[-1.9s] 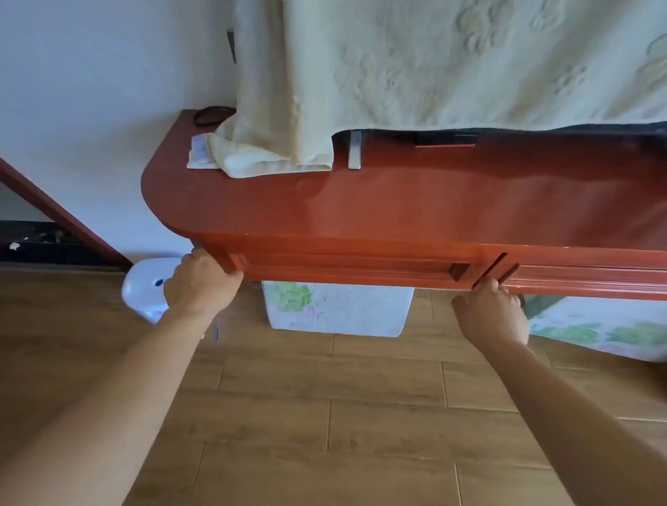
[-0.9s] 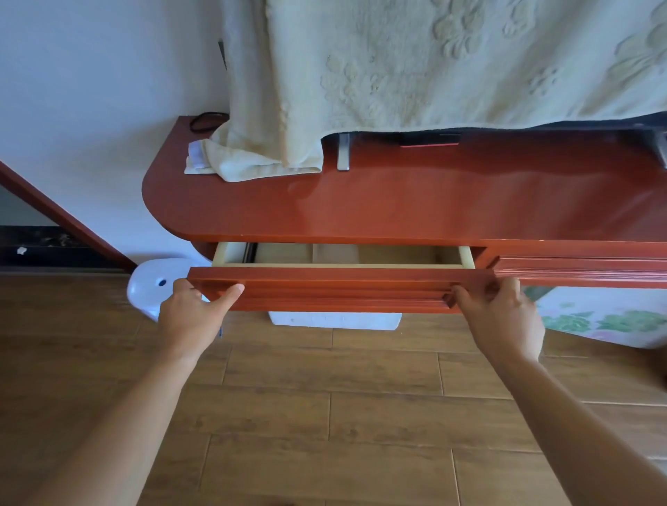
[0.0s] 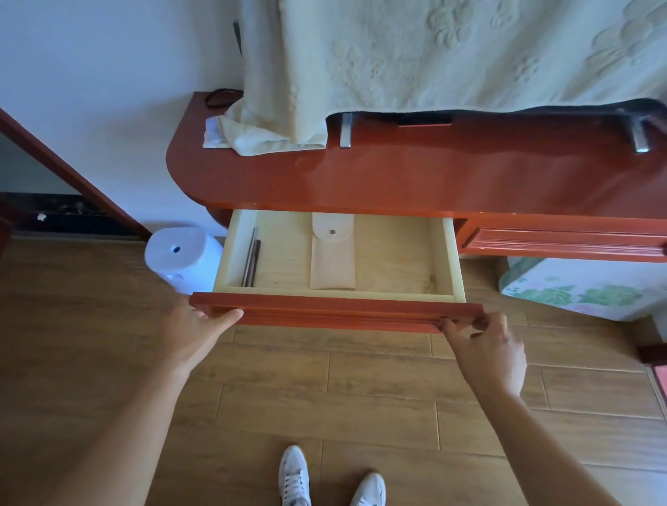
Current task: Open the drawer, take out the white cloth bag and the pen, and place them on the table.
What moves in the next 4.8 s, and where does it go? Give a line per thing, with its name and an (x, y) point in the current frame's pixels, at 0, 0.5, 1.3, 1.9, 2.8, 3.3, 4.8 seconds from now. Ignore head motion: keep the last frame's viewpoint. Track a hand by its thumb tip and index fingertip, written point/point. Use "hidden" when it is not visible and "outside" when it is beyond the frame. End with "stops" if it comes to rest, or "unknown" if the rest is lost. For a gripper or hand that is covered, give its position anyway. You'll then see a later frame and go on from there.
red-fronted wooden drawer: (337, 273) (336, 283) (343, 286) stops
white cloth pouch: (332, 250) (332, 250) (332, 250) (328, 252) (390, 168) (392, 159) (392, 167)
thin pale pen: (248, 258) (248, 258) (248, 258) (248, 258) (248, 258) hidden (250, 241)
left hand: (242, 309)/(224, 318) (236, 338)/(201, 333) (310, 277)/(296, 284) (321, 271)/(310, 266) (372, 193)/(361, 182) (382, 174)/(369, 167) (271, 275)/(268, 279)
right hand: (446, 317)/(479, 325) (448, 349)/(482, 357) (347, 271)/(362, 276) (347, 271)/(357, 270) (402, 190)/(414, 186) (404, 171)/(416, 169) (332, 277)/(333, 272)

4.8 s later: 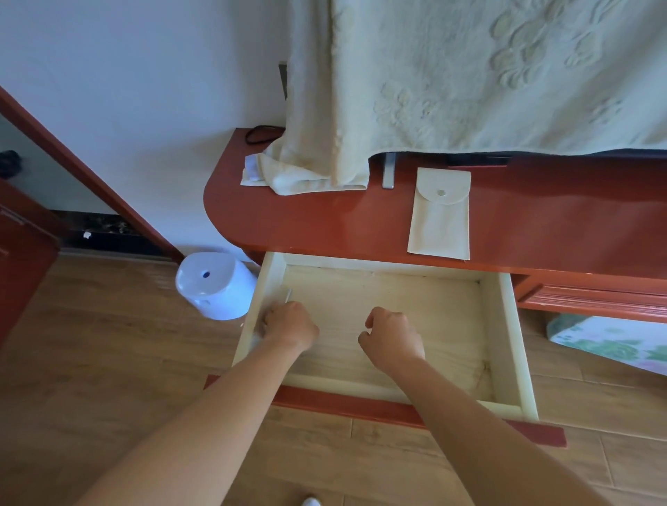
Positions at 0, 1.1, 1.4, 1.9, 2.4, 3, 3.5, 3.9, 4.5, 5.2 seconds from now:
thick dark pen: hidden (331, 344) (336, 346) (341, 348) (349, 295) (376, 211) stops
thin pale pen: (286, 299) (278, 295) (281, 298) (287, 304) (293, 311) (318, 208) (312, 214) stops
left hand: (302, 324)/(298, 327) (286, 325)/(293, 319) (293, 324)/(298, 305) (284, 307)/(294, 310) (306, 274)/(309, 268) (324, 190)/(323, 189) (320, 195)/(315, 194) (322, 198)/(312, 200) (336, 270)/(330, 258) (297, 404)/(282, 378)
right hand: (370, 330)/(370, 323) (334, 333)/(340, 335) (338, 333)/(344, 336) (342, 334)/(348, 336) (351, 279)/(354, 289) (379, 205)/(383, 211) (371, 202)/(380, 203) (366, 203)/(379, 199) (397, 249)/(403, 244) (466, 427)/(491, 403)

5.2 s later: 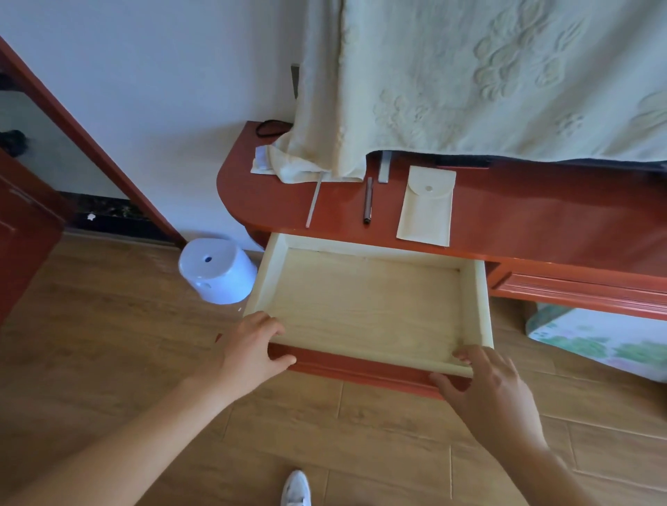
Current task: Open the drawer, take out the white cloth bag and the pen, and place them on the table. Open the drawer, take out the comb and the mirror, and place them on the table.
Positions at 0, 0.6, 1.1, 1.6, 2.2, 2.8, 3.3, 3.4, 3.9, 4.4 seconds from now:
red-fronted wooden drawer: (368, 313) (369, 311) (372, 294) (373, 278) (374, 265) (380, 262) (361, 260) stops
red-fronted wooden drawer: (584, 291) (584, 291) (584, 291) (584, 291) (584, 291) (584, 291) (584, 291) (584, 291) (584, 291) (655, 299)
left hand: (294, 360)/(282, 338) (283, 355)/(275, 338) (296, 309)/(285, 301) (305, 267)/(295, 260) (310, 241)/(292, 247) (328, 250)/(315, 247) (431, 278)/(426, 266) (453, 283)/(448, 272) (516, 302)/(503, 290) (525, 291)/(505, 286)
right hand: (435, 382)/(457, 362) (445, 385)/(458, 372) (443, 334)/(454, 326) (444, 287)/(453, 280) (447, 265)/(461, 269) (455, 267)/(464, 268) (567, 309)/(575, 308) (596, 320)/(605, 318) outside outside

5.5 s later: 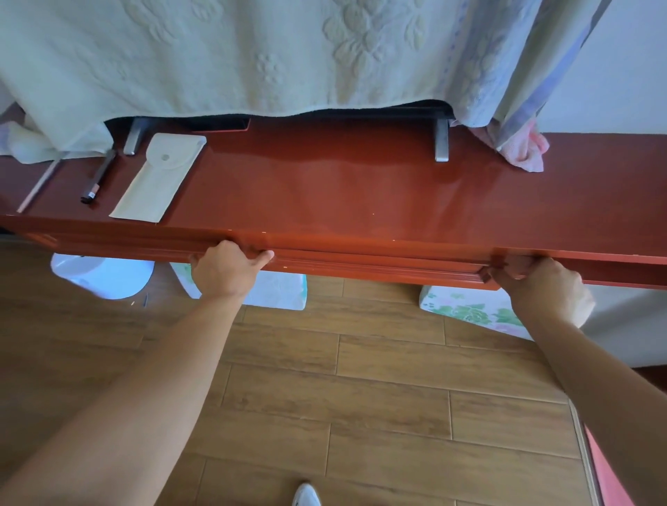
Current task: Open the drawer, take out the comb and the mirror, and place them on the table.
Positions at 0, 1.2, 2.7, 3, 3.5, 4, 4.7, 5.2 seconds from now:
red-fronted wooden drawer: (375, 265) (376, 268) (374, 294) (374, 300) (376, 326) stops
cream comb: hidden hidden (398, 338) (398, 338) (398, 338) (398, 338) (398, 338) (387, 321)
left hand: (272, 247)/(244, 270) (269, 259)/(241, 270) (253, 308)/(217, 314) (249, 323)/(216, 331) (235, 380)/(197, 387) (189, 394)/(182, 388) (305, 294)/(278, 283) (343, 310)/(296, 287)
right hand: (491, 266)/(524, 285) (500, 277)/(522, 287) (504, 334)/(534, 344) (506, 351)/(538, 364) (519, 423)/(552, 430) (574, 457)/(573, 431) (416, 305)/(444, 292) (384, 333)/(404, 319)

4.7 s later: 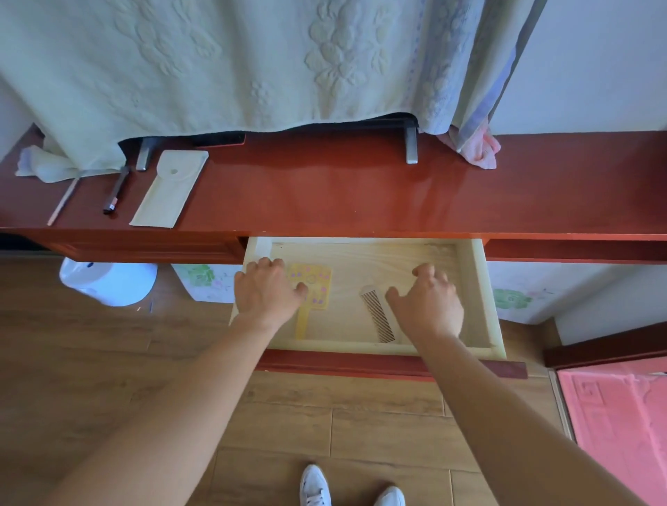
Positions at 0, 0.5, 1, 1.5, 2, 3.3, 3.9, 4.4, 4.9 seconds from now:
red-fronted wooden drawer: (367, 308) (367, 308) (367, 308) (367, 308) (367, 308) (367, 308) (364, 309) (366, 311) (369, 292)
yellow hand mirror: (311, 290) (313, 283) (315, 279) (313, 267) (294, 174) stops
cream comb: (380, 314) (373, 302) (373, 296) (373, 254) (388, 195) (388, 188) stops
left hand: (301, 282)/(278, 274) (336, 295)/(293, 279) (335, 295)/(295, 278) (329, 291)/(295, 275) (318, 183)/(275, 174) (314, 238)/(284, 206) (269, 358)/(248, 311) (271, 366)/(252, 352) (276, 323)/(257, 311)
right hand: (393, 284)/(417, 273) (371, 313)/(388, 300) (369, 302)/(383, 290) (365, 261)/(386, 251) (379, 186)/(404, 182) (384, 220)/(408, 205) (447, 364)/(474, 325) (466, 392)/(486, 370) (460, 339)/(482, 321)

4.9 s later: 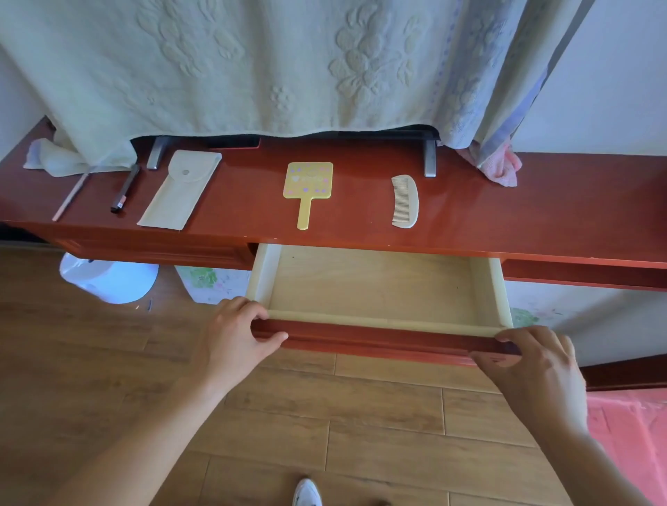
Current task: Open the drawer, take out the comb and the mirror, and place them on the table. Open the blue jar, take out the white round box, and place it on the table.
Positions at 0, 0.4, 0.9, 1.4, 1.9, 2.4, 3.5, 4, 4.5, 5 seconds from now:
red-fronted wooden drawer: (377, 305) (377, 290) (375, 277) (375, 269) (376, 269) (377, 269) (377, 269) hidden hidden hidden
left hand: (284, 336)/(265, 322) (291, 298)/(270, 293) (299, 260)/(277, 256) (303, 248)/(277, 257) (304, 264)/(286, 260) (376, 261)/(361, 221) outside outside outside outside
right hand: (475, 362)/(500, 345) (468, 316)/(493, 304) (462, 279)/(486, 269) (462, 261)/(487, 271) (473, 270)/(489, 264) (498, 271)/(513, 237) outside outside outside outside

